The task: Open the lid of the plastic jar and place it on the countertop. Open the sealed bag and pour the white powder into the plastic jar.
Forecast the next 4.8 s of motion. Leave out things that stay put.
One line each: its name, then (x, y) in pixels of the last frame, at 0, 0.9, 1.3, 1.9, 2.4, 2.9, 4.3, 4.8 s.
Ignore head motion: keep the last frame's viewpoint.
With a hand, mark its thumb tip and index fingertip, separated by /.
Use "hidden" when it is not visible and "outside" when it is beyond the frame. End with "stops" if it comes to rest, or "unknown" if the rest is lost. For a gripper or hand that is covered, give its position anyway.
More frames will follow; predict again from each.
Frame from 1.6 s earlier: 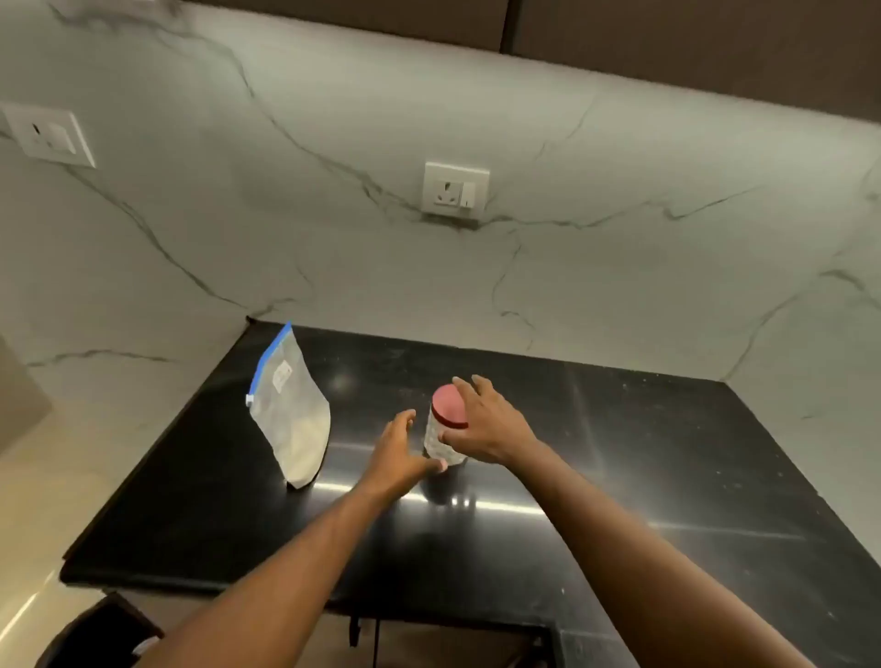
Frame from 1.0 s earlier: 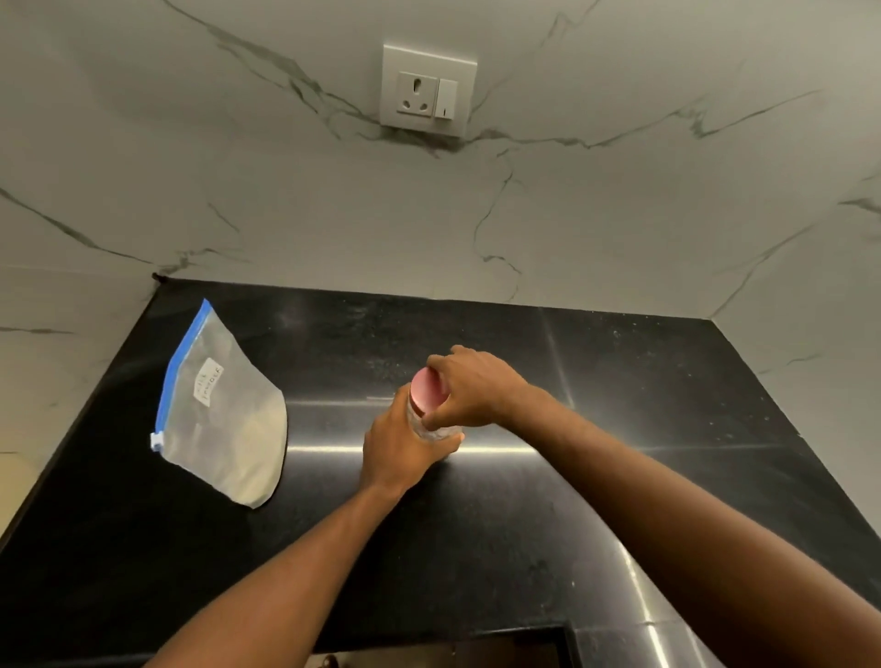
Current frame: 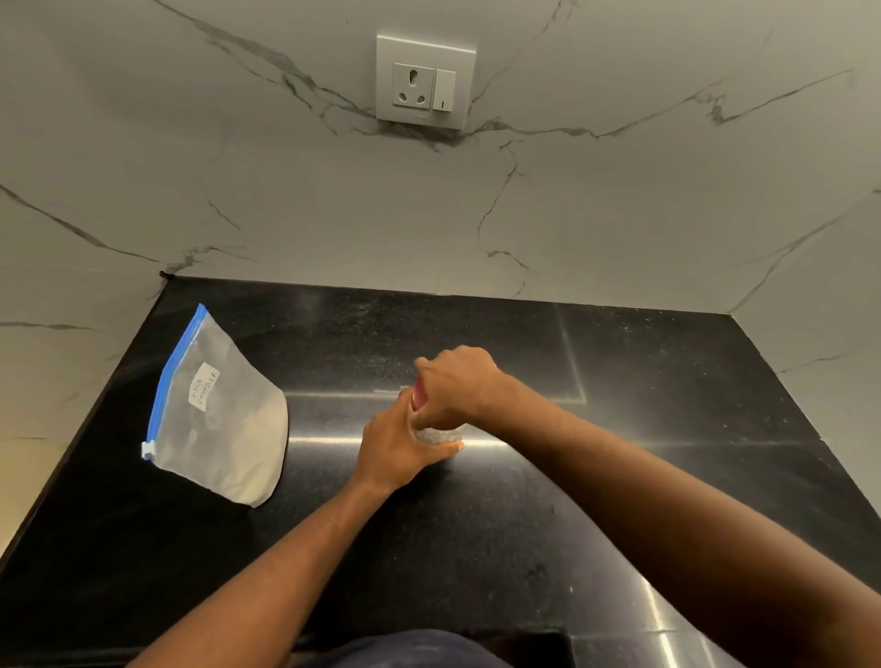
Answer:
red plastic jar lid: (427, 394) (502, 420) stops
clear zip bag with blue seal: (219, 412) (219, 412) (219, 412) (229, 438) (229, 441) (231, 434) stops
left hand: (467, 443)/(434, 397) (467, 446)/(425, 391) (446, 436)/(390, 378) (168, 463)/(158, 454) (143, 459)/(150, 451) (125, 451)/(129, 438) (175, 400)/(176, 405) (179, 405)/(182, 408)
right hand: (408, 419)/(424, 381) (483, 443)/(511, 448) (492, 412)/(502, 413) (160, 434)/(112, 433) (134, 438)/(110, 441) (181, 403)/(171, 396) (195, 389)/(192, 398) (191, 401)/(173, 410)

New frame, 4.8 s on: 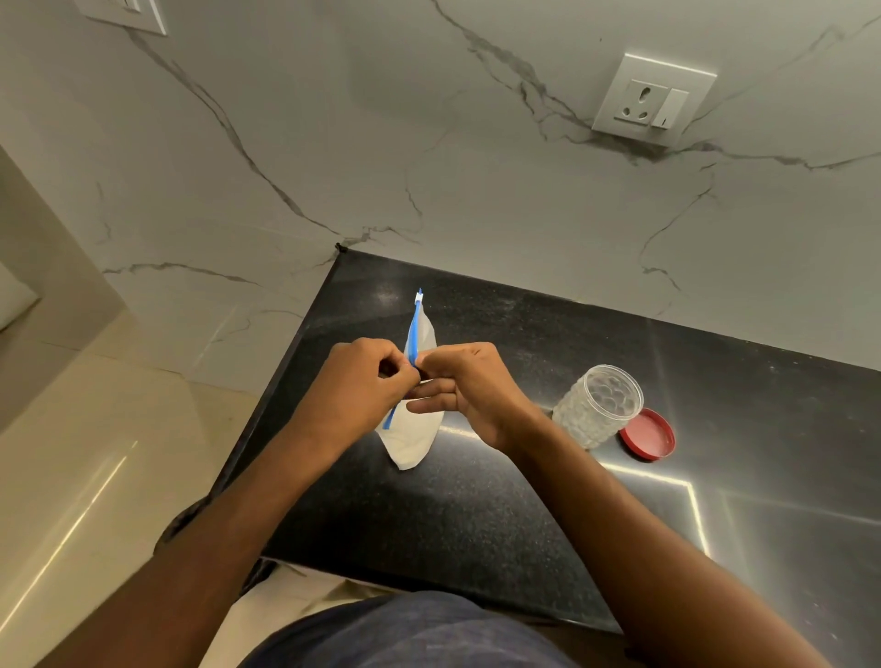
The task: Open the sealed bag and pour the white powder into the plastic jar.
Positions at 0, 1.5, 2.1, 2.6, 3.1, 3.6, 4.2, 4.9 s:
clear zip bag with blue seal: (412, 390) (561, 270) (721, 351) (712, 363) (699, 356) (697, 355) (697, 350) (693, 366)
left hand: (413, 361)/(408, 363) (656, 177)/(613, 212) (781, 288)/(780, 295) (651, 321)/(653, 337) (615, 327)/(620, 342) (606, 331)/(615, 343) (606, 333)/(617, 341) (668, 330)/(622, 287)
right hand: (421, 359)/(405, 364) (638, 336)/(631, 338) (874, 381)/(862, 394) outside (856, 305)/(863, 320) (826, 294)/(833, 305) (818, 283)/(831, 295) (813, 311)/(828, 322)

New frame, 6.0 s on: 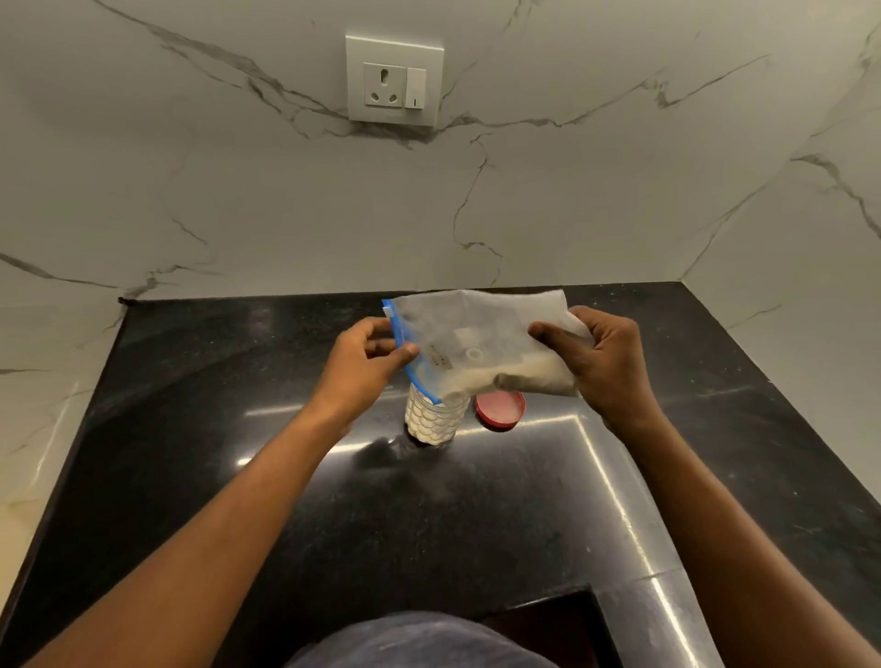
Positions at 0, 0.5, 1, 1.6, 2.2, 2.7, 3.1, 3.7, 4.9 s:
clear zip bag with blue seal: (485, 343) (487, 337) (486, 334) (491, 332) (487, 331) (483, 330) (483, 333) (471, 321) (465, 325)
left hand: (415, 347)/(400, 326) (412, 354)/(410, 322) (416, 359)/(417, 331) (416, 356)/(418, 330) (416, 355)/(419, 331) (414, 357)/(416, 333) (411, 362)/(406, 323) (405, 363)/(400, 338) (405, 365)/(400, 338)
right hand: (535, 328)/(540, 330) (540, 313)/(549, 326) (529, 304)/(546, 324) (531, 297)/(548, 321) (522, 294)/(540, 319) (516, 291)/(538, 312) (509, 295)/(520, 303) (549, 342)/(548, 336) (516, 327)/(523, 325)

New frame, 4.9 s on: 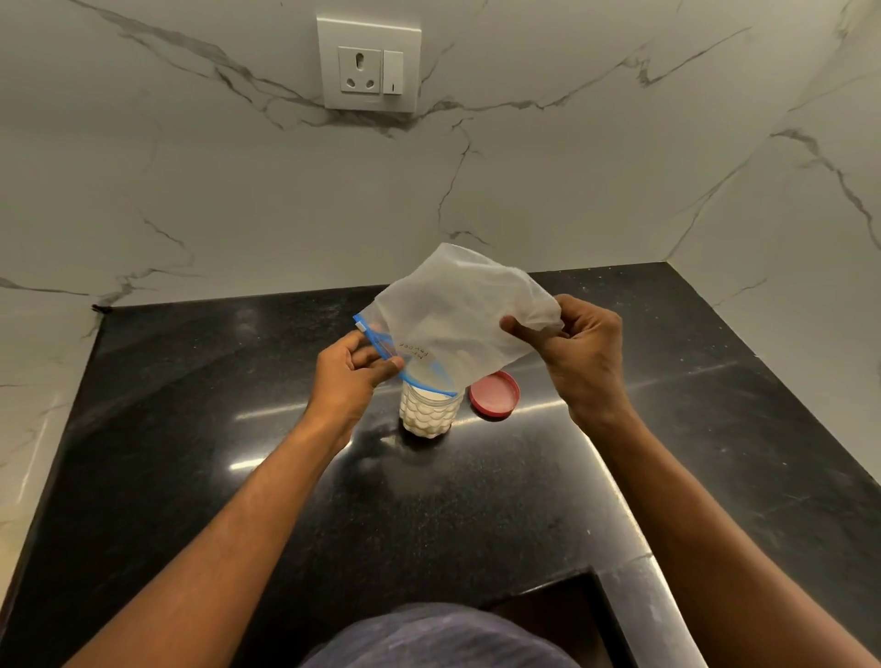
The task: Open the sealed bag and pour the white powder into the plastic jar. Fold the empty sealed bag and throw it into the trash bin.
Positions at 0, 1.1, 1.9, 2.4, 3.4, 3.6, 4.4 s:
clear zip bag with blue seal: (457, 317) (460, 315) (458, 319) (491, 283) (488, 355) (511, 337) (464, 336)
left hand: (397, 361)/(390, 333) (404, 360)/(393, 321) (404, 361)/(391, 324) (408, 312)/(397, 285) (486, 269)/(493, 270) (457, 280)/(467, 286) (429, 339)/(437, 318)
right hand: (509, 317)/(516, 314) (513, 316)/(513, 310) (519, 321)/(520, 334) (568, 282)/(542, 291) (506, 257)/(496, 267) (550, 238)/(541, 249) (514, 338)/(505, 317)

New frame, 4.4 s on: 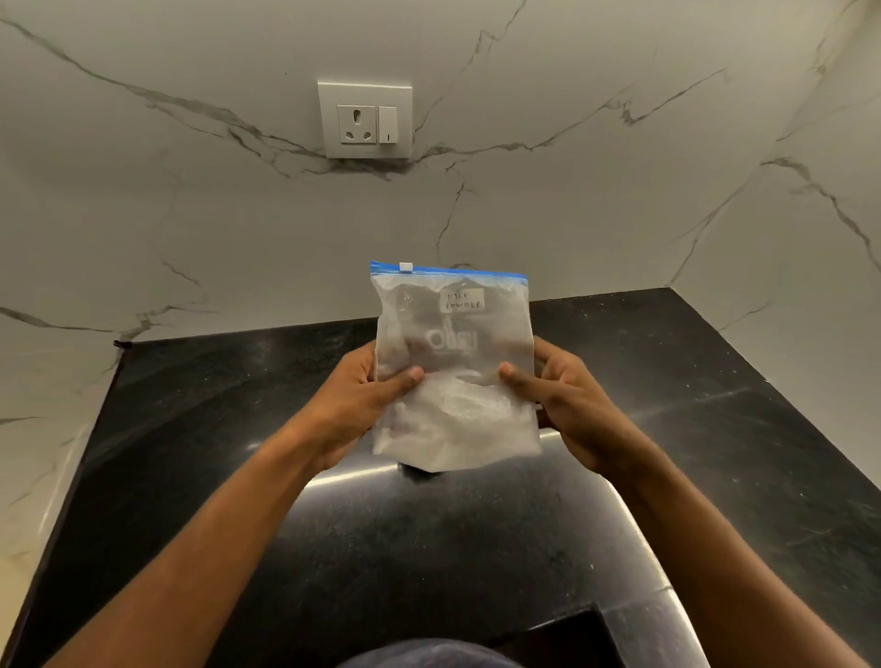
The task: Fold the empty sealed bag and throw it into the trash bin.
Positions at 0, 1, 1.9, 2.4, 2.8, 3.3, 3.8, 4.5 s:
clear zip bag with blue seal: (453, 366) (475, 395) (434, 394) (444, 404) (447, 406) (421, 455) (203, 568) outside
left hand: (419, 370)/(427, 349) (452, 384)/(449, 370) (427, 373)/(449, 363) (426, 404)/(449, 383) (446, 431)/(444, 384) (431, 453)/(430, 424) (195, 562)/(181, 552) outside
right hand: (501, 368)/(493, 347) (492, 398)/(471, 372) (447, 425)/(442, 358) (481, 414)/(467, 392) (485, 419)/(468, 404) (444, 447)/(429, 429) (228, 535)/(219, 526) outside

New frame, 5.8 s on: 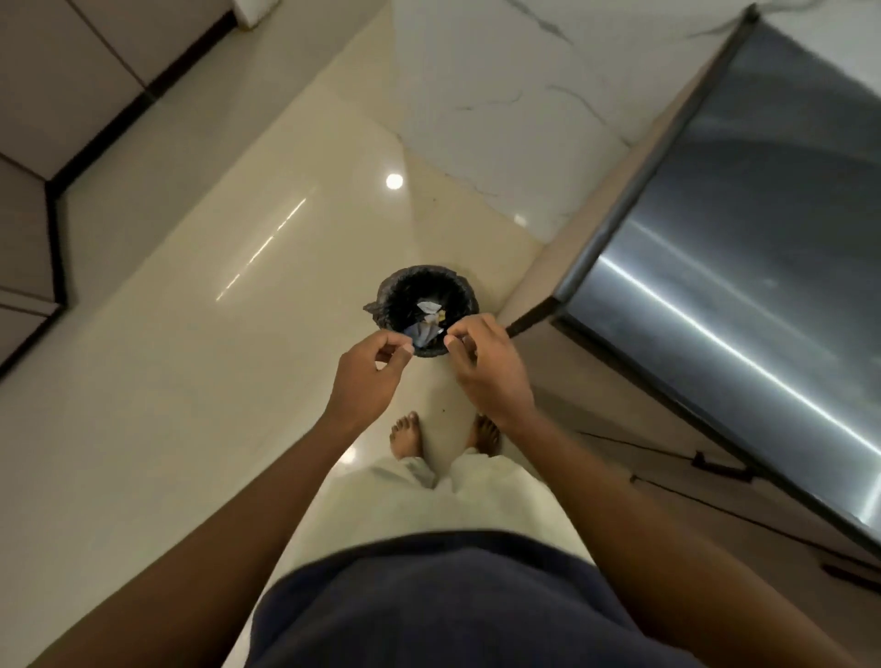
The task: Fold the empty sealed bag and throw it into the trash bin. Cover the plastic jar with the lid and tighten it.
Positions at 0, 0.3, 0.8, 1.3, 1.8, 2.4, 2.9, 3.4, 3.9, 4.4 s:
left hand: (406, 349)/(412, 349) (518, 335)/(525, 330) outside outside outside outside outside outside outside outside
right hand: (454, 336)/(452, 339) (599, 357)/(596, 352) outside outside outside outside outside outside outside outside

